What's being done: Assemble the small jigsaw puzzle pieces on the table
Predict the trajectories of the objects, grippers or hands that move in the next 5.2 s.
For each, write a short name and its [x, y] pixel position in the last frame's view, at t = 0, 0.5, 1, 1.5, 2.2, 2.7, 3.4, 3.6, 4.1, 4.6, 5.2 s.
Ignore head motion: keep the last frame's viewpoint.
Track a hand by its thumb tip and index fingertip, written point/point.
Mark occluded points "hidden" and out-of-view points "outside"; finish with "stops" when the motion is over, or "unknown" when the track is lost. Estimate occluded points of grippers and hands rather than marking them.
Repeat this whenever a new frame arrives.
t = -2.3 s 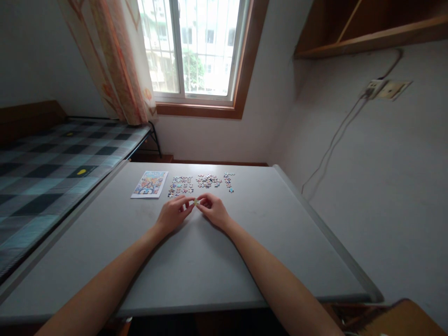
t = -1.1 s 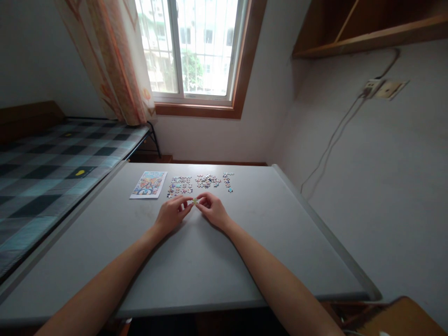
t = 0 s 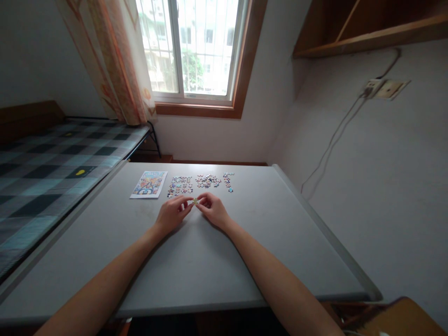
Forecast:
yellow-green puzzle piece: [195, 202] [205, 191] [237, 184] [238, 186] [238, 189] [237, 184] [233, 176] stops
right hand: [196, 204]/[197, 201] [206, 195]/[208, 191] [237, 186]/[238, 184] [239, 189]/[239, 187] [240, 189]/[239, 184] [242, 193]/[233, 187] [235, 186]/[229, 179] [236, 184]/[230, 176] [217, 184]/[218, 182] [214, 185]/[220, 184] [208, 185]/[212, 186]

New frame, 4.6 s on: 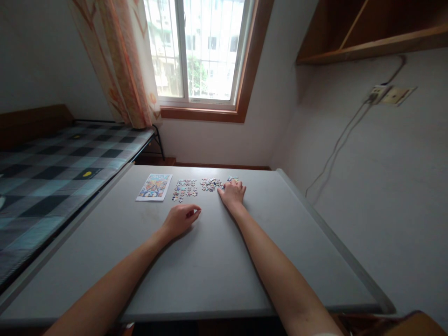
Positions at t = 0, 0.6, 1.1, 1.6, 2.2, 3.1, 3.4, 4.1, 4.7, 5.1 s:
blue and white puzzle piece: [220, 189] [214, 188] [201, 205] stops
right hand: [219, 189]/[225, 188] [213, 189]/[217, 189] [200, 208]/[202, 205] [197, 208]/[199, 207] [203, 204]/[201, 203] [205, 203]/[202, 202] [204, 202]/[202, 201] [203, 203]/[202, 204] stops

